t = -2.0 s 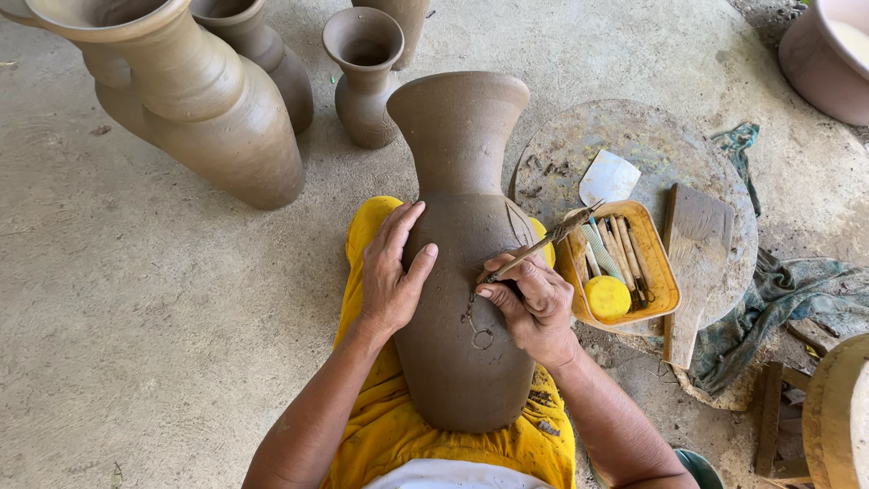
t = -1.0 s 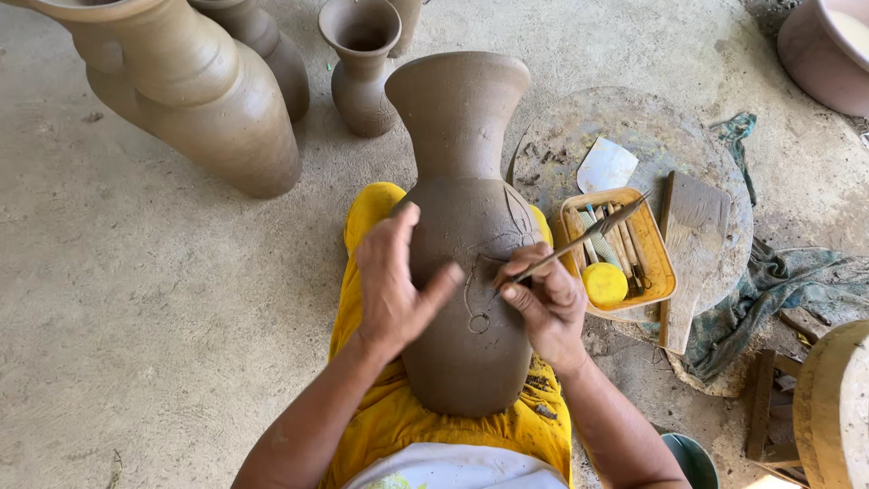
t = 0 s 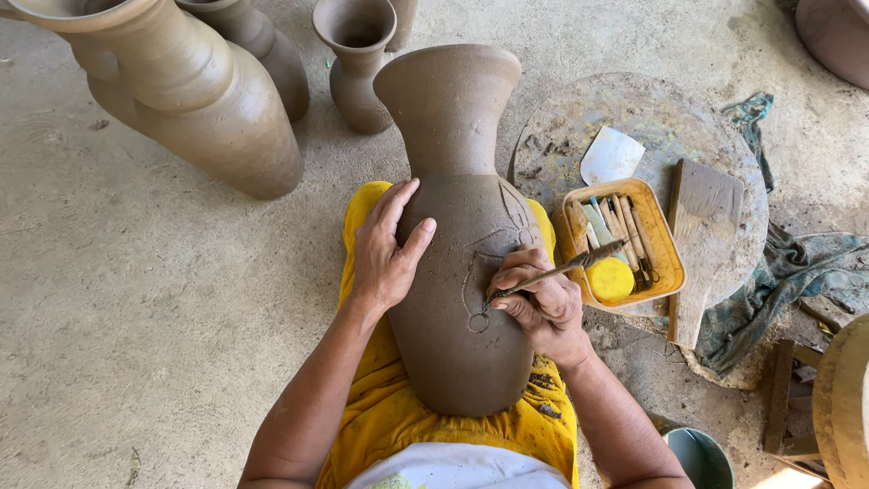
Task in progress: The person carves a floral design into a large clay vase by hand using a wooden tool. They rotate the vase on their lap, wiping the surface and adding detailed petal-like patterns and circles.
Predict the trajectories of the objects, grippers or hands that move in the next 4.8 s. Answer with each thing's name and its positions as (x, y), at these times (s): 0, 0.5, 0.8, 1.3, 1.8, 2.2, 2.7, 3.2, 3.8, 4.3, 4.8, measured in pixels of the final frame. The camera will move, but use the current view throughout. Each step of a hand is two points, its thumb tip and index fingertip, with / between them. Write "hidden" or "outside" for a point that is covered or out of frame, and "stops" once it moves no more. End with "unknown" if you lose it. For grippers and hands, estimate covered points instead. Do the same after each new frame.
thin wooden carving tool: (558, 270) (550, 243) (527, 220) (507, 227) (585, 325) (567, 320) (565, 365) (538, 411) (517, 424) (504, 441) (520, 455)
left hand: (434, 221)/(413, 180) (433, 223)/(414, 181) (432, 221)/(413, 182) (431, 223)/(412, 186) (449, 262)/(444, 207) (438, 248)/(430, 197) (438, 248)/(431, 197) (444, 250)/(427, 190) (449, 246)/(427, 186) (451, 242)/(427, 187) (450, 239)/(426, 185)
right hand: (490, 305)/(501, 285) (492, 284)/(501, 262) (483, 270)/(491, 250) (487, 244)/(494, 231) (524, 282)/(529, 276) (497, 281)/(505, 274) (507, 314)/(513, 318) (498, 343)/(508, 356) (486, 348)/(495, 364) (478, 362)/(488, 383) (487, 378)/(495, 394)

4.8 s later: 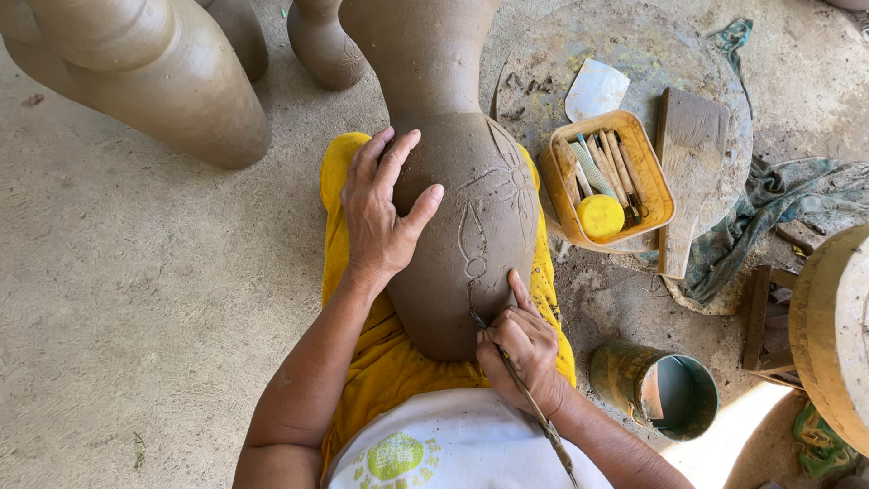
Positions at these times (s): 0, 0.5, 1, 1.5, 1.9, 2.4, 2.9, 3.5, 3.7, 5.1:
large clay vase with carved flowers: (443, 175) (441, 175) (441, 178) (440, 177) (439, 176) (441, 178) (441, 194) (445, 185) stops
thin wooden carving tool: (530, 401) (569, 401) (534, 361) (533, 388) (539, 403) (642, 337) (571, 291) (575, 281) (585, 282) (579, 322)
left hand: (443, 192)/(412, 137) (438, 188)/(409, 135) (438, 193)/(410, 139) (438, 194)/(410, 140) (437, 193)/(409, 139) (485, 392)/(509, 345) (443, 216)/(409, 150) (446, 215)/(412, 149) stops
right hand: (490, 332)/(501, 345) (510, 335)/(523, 349) (493, 298)/(504, 306) (501, 317)/(513, 335) (502, 337)/(514, 351) (583, 290)/(594, 287) (494, 285)/(511, 276) (501, 273)/(517, 262) (509, 271)/(526, 263) (492, 292)/(508, 286)

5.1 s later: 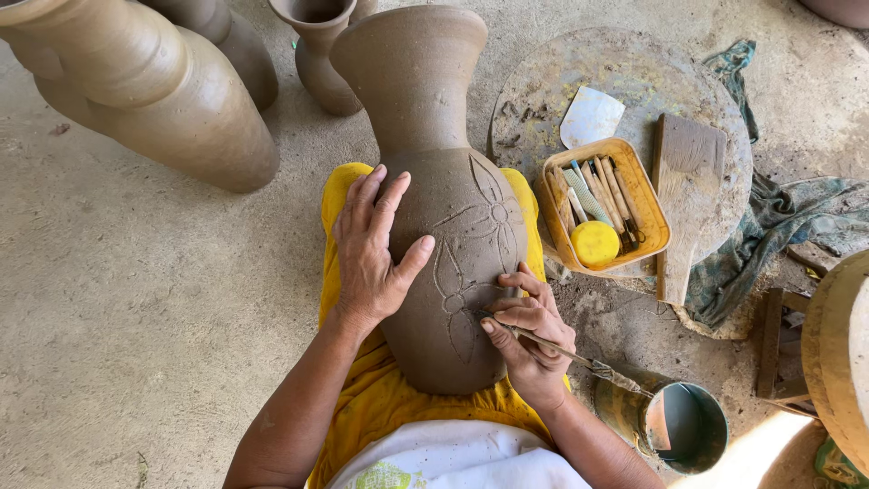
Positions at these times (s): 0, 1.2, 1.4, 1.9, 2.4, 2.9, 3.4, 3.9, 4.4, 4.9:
thin wooden carving tool: (570, 356) (584, 309) (568, 311) (581, 301) (581, 293) (551, 331) (565, 366) (571, 331) (568, 323) (572, 344)
left hand: (436, 240)/(402, 176) (436, 240)/(404, 177) (436, 241)/(404, 177) (435, 242)/(403, 180) (432, 247)/(406, 185) (424, 241)/(384, 174) (419, 240)/(387, 177) stops
right hand: (483, 322)/(499, 317) (519, 304)/(536, 296) (517, 309)/(532, 303) (521, 301)/(536, 294) (538, 298)/(550, 291) (506, 320)/(519, 312) (484, 321)/(496, 316) (489, 307)/(504, 300) (488, 302)/(501, 291) (489, 315)/(503, 311)

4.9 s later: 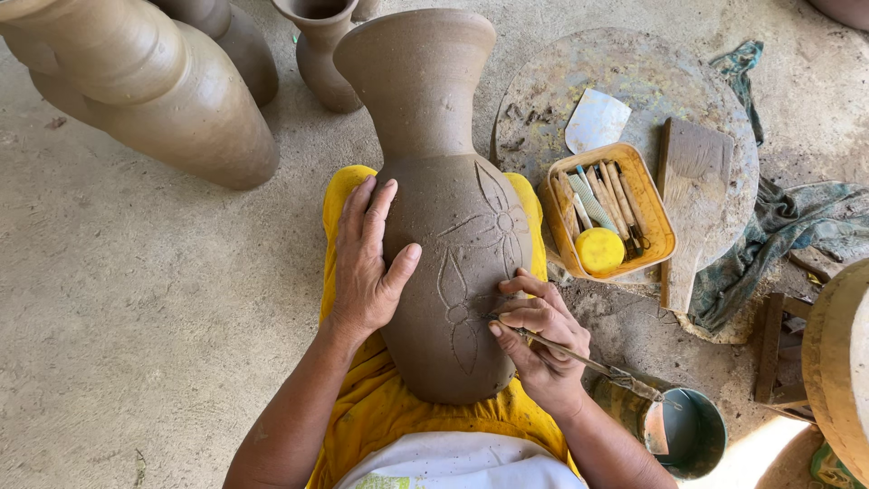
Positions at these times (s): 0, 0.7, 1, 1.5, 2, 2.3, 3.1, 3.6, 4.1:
thin wooden carving tool: (576, 356) (645, 325) (539, 278) (515, 256) (586, 279) (533, 421) (602, 417) (597, 368) (593, 376)
left hand: (420, 247)/(389, 181) (418, 248)/(388, 184) (416, 246)/(384, 184) (418, 247)/(386, 182) (416, 248)/(386, 182) (419, 244)/(387, 181) (430, 262)/(395, 192) (394, 203)/(366, 152) (442, 249)/(423, 194)
right hand: (492, 326)/(506, 321) (560, 310)/(570, 303) (471, 292)/(474, 281) (464, 291)/(463, 281) (501, 284)/(516, 276) (477, 359)/(496, 369) (524, 356)/(536, 365) (577, 320)/(561, 308) (514, 331)/(518, 312)

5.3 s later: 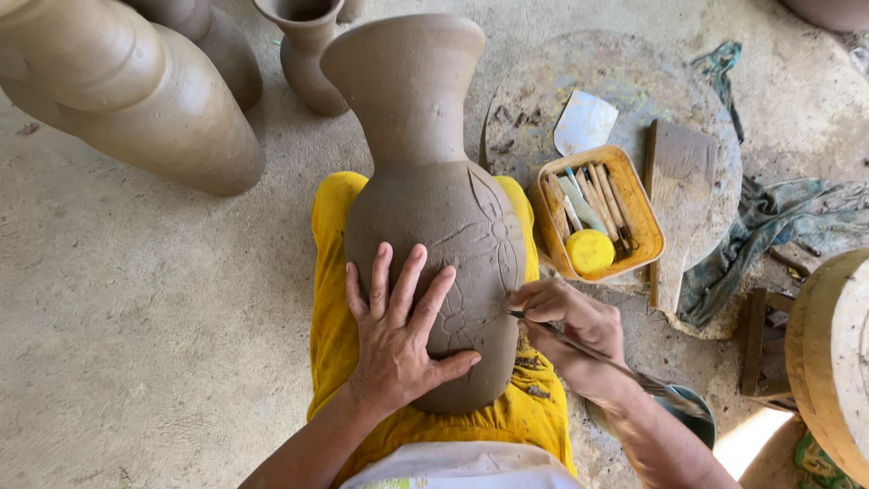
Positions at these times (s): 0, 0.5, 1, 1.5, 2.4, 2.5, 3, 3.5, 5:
large clay vase with carved flowers: (432, 223) (433, 231) (429, 230) (430, 234) (412, 233) (396, 228) (378, 265) (395, 284) (401, 264)
thin wooden carving tool: (604, 360) (528, 269) (518, 301) (618, 242) (550, 364) (549, 356) (599, 265) (565, 203) (532, 385)
left hand: (482, 352)/(451, 267) (469, 344)/(398, 245) (471, 342)/(395, 247) (487, 386)/(469, 317) (382, 87)/(355, 40) (326, 98)/(289, 66) (196, 272)/(178, 284) (437, 381)/(376, 324) (485, 348)/(432, 283)
right hand: (519, 318)/(527, 318) (469, 311)/(474, 295) (461, 314)/(463, 305) (517, 253)/(535, 237) (530, 331)/(514, 315) (527, 325)/(506, 309) (577, 231)/(554, 228) (534, 197)/(523, 193) (496, 310)/(512, 315)

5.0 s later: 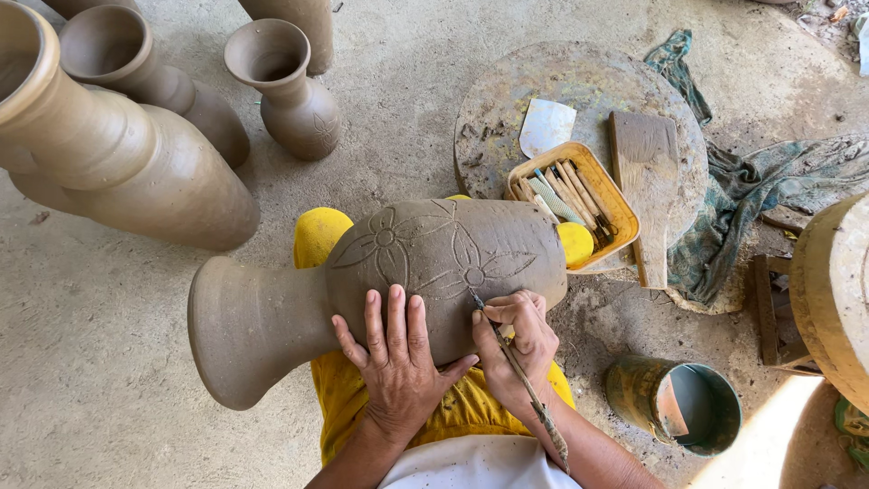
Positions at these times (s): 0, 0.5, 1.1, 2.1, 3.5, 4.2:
thin wooden carving tool: (523, 380) (514, 386) (526, 391) (558, 352) (535, 385) (585, 367)
left hand: (475, 353)/(413, 299) (473, 352)/(409, 297) (476, 348)/(405, 284) (483, 363)/(432, 291) (478, 343)/(425, 277) (489, 343)/(447, 276)
right hand: (479, 314)/(493, 316) (475, 317)/(490, 325) (475, 327)/(489, 333) (500, 294)/(517, 300) (493, 321)/(505, 332) (518, 330)/(534, 326)

